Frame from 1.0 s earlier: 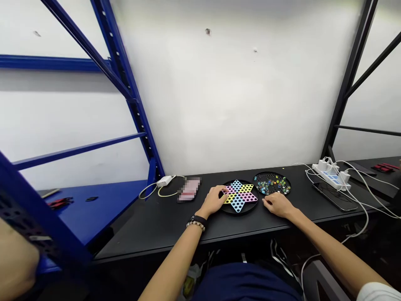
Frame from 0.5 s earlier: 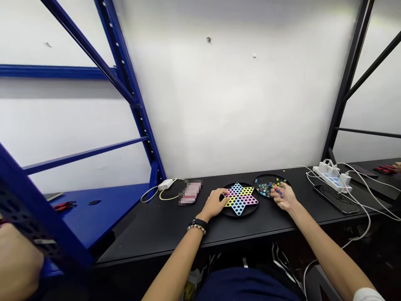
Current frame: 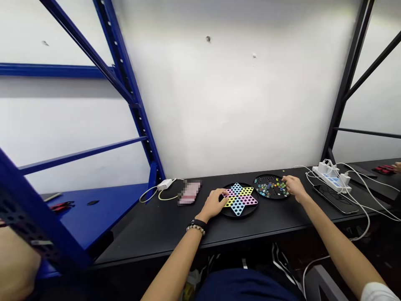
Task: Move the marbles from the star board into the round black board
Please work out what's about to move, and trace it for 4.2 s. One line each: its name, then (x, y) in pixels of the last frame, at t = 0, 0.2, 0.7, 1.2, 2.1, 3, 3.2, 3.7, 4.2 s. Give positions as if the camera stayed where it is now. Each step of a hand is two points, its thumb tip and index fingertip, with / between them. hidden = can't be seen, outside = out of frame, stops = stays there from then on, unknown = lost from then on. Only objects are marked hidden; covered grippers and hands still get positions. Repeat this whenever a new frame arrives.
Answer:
dark blue marbles: (281, 188) (281, 186) (283, 181) hidden hidden hidden hidden hidden (255, 195)
right hand: (284, 177)/(283, 181) (281, 187)/(284, 188) (279, 173)/(280, 178) (268, 185)/(269, 185) (262, 186)/(266, 186) (249, 188)/(251, 192) (249, 189)/(249, 191) (252, 184)/(251, 186) (284, 184)/(279, 184)

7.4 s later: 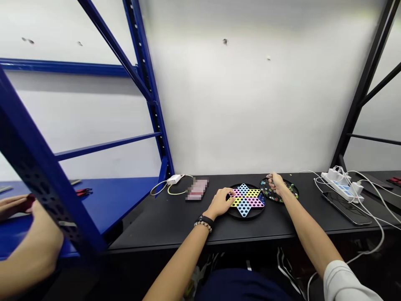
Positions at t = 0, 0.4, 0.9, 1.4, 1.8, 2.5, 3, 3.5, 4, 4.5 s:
light blue marbles: (271, 180) hidden hidden hidden (270, 181) hidden hidden (253, 212) stops
right hand: (269, 175)/(267, 180) (263, 181)/(263, 182) (263, 183)/(264, 181) (260, 186)/(261, 183) (268, 173)/(266, 177) (241, 204)/(249, 211) (249, 202)/(250, 202) (290, 195)/(291, 196) (289, 195)/(286, 195) (282, 201)/(281, 201)

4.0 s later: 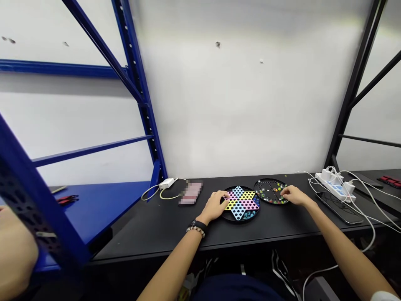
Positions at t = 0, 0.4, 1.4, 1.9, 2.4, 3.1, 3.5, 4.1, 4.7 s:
red-orange marbles: hidden hidden (292, 182) hidden hidden (279, 186) (280, 187) (281, 188) hidden
right hand: (285, 196)/(281, 197) (277, 202)/(277, 202) (287, 174)/(286, 180) (279, 185)/(283, 187) unknown

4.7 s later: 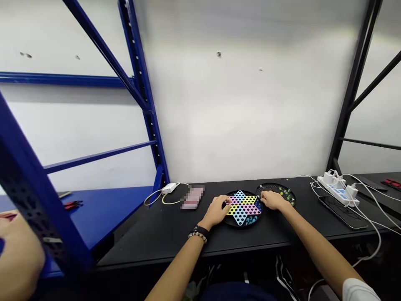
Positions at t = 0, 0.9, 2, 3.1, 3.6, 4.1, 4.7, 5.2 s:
left hand: (229, 205)/(231, 203) (219, 196)/(222, 196) (218, 193)/(221, 196) outside unknown
right hand: (262, 200)/(262, 200) (222, 212)/(224, 213) (218, 220)/(221, 213) (223, 221)/(226, 215) (232, 207)/(234, 206) (294, 194)/(292, 195) (291, 188)/(291, 189) (275, 201)/(278, 202)

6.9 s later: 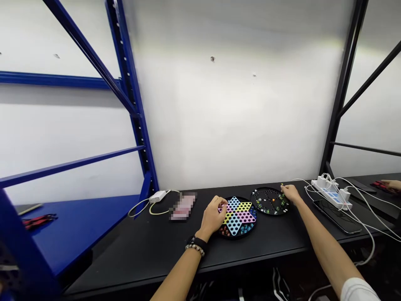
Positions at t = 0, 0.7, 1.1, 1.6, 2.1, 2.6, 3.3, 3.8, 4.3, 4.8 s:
yellow marbles: hidden (287, 192) (279, 193) (269, 194) hidden hidden (243, 200) stops
right hand: (281, 186)/(284, 191) (285, 181)/(282, 189) (256, 201)/(257, 200) (267, 185)/(265, 189) (246, 185)/(250, 193) (238, 196)/(237, 198) (280, 203)/(282, 202) (277, 200)/(274, 201) (273, 204)/(270, 204) (263, 210)/(266, 211)

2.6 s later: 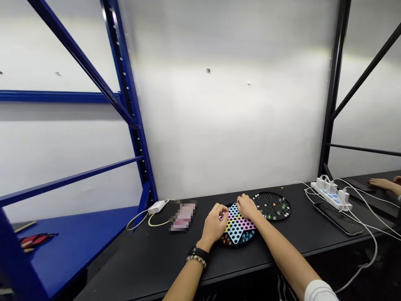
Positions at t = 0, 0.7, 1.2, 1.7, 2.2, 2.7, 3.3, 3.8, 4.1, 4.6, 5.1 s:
right hand: (239, 202)/(238, 204) (282, 207)/(283, 205) (278, 204)/(275, 205) (274, 209)/(271, 208) (264, 215)/(267, 216) (259, 193)/(263, 193) (251, 201)/(253, 196) (255, 201)/(254, 199) (254, 201)/(256, 201) (277, 186)/(278, 193) (276, 191)/(279, 196)

